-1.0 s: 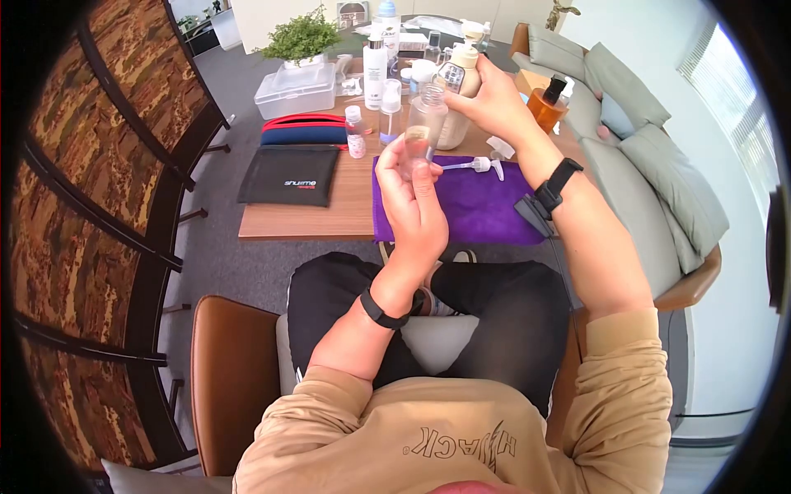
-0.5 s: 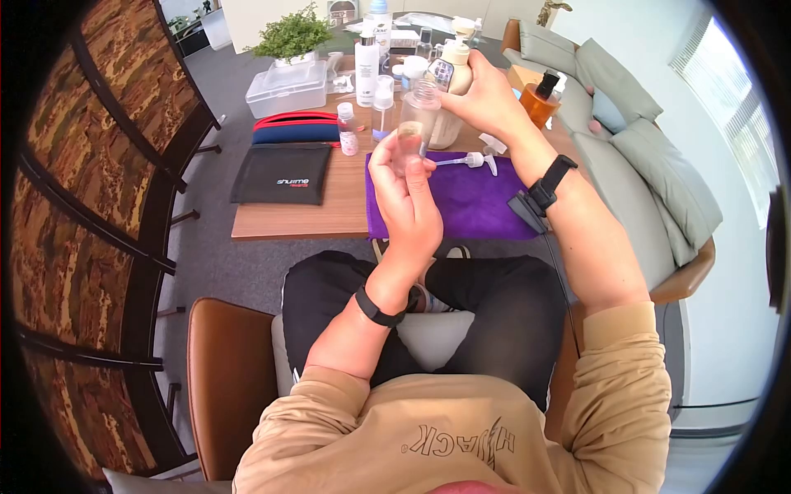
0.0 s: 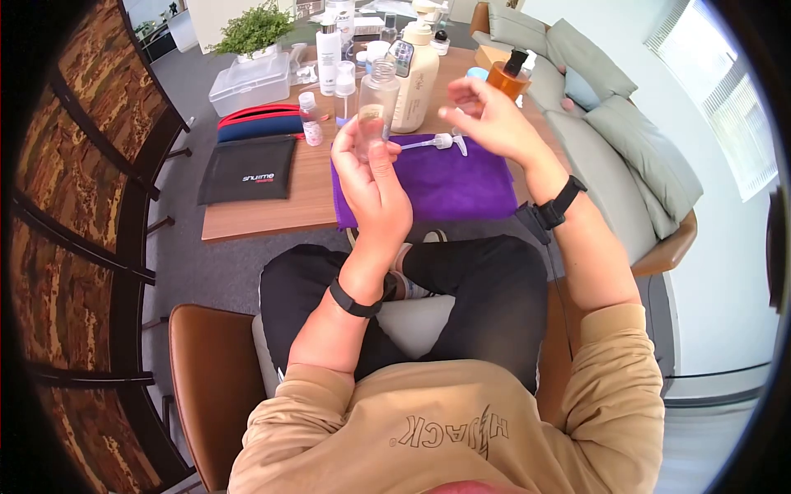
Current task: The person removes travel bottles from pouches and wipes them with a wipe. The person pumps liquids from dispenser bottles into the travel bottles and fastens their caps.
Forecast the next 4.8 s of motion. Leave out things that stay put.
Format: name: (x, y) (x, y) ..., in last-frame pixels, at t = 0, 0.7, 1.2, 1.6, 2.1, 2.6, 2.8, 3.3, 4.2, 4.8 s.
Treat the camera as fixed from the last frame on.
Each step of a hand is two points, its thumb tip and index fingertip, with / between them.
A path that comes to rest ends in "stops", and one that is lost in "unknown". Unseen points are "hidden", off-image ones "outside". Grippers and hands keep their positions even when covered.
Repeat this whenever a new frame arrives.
clear plastic travel bottle: (377, 104) (376, 106) (399, 106) (409, 109) (399, 102) (402, 117) (408, 123) (415, 130) (420, 129) (428, 130)
white pump cap with dip tube: (440, 141) (467, 134) (555, 99) (539, 91) (521, 89) (512, 113) (510, 119) (506, 121) (478, 121) (480, 122)
left hand: (374, 143)/(360, 119) (377, 142)/(358, 119) (383, 135)/(369, 108) (389, 136)/(379, 107) (372, 123)/(367, 98) (376, 126)/(372, 103) (382, 131)/(379, 106) (388, 136)/(387, 108) (398, 137)/(390, 107) (402, 139)/(384, 106)
right hand: (443, 114)/(450, 91) (471, 146)/(470, 127) (559, 114)/(559, 86) (546, 107)/(543, 82) (524, 106)/(526, 82) (516, 130)/(520, 104) (515, 136)/(519, 110) (506, 137)/(516, 102) (466, 137)/(475, 112) (466, 137)/(474, 115)

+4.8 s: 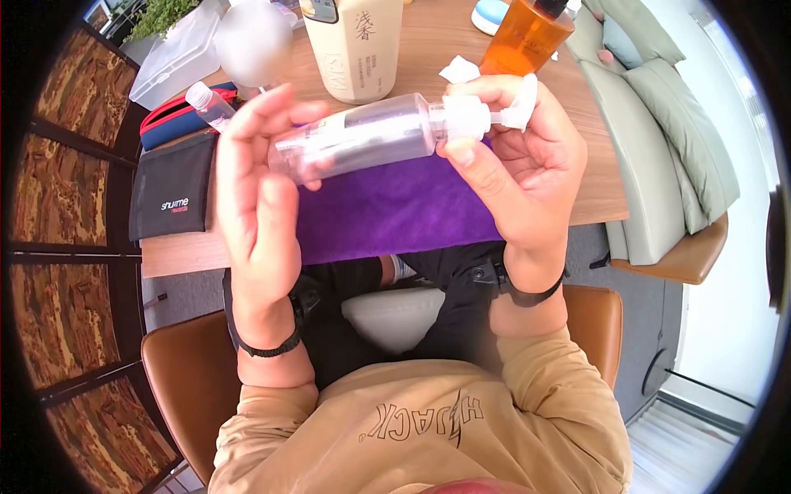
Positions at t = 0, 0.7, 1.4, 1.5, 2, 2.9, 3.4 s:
clear plastic travel bottle: (358, 137) (355, 136) (349, 140) (355, 139) (353, 145) (244, 114) (244, 107)
white pump cap with dip tube: (472, 117) (467, 117) (465, 126) (472, 122) (474, 122) (294, 19) (241, 54)
left hand: (299, 173)/(277, 96) (346, 179)/(300, 96) (321, 180)/(309, 99) (324, 171)/(312, 113) (334, 182)/(310, 101) (260, 168)/(192, 125) (189, 185)/(146, 168)
right hand: (443, 143)/(464, 96) (438, 146)/(457, 91) (434, 158)/(454, 106) (438, 155)/(454, 105) (438, 153)/(452, 102) (294, 52)/outside (244, 61)/(232, 16)

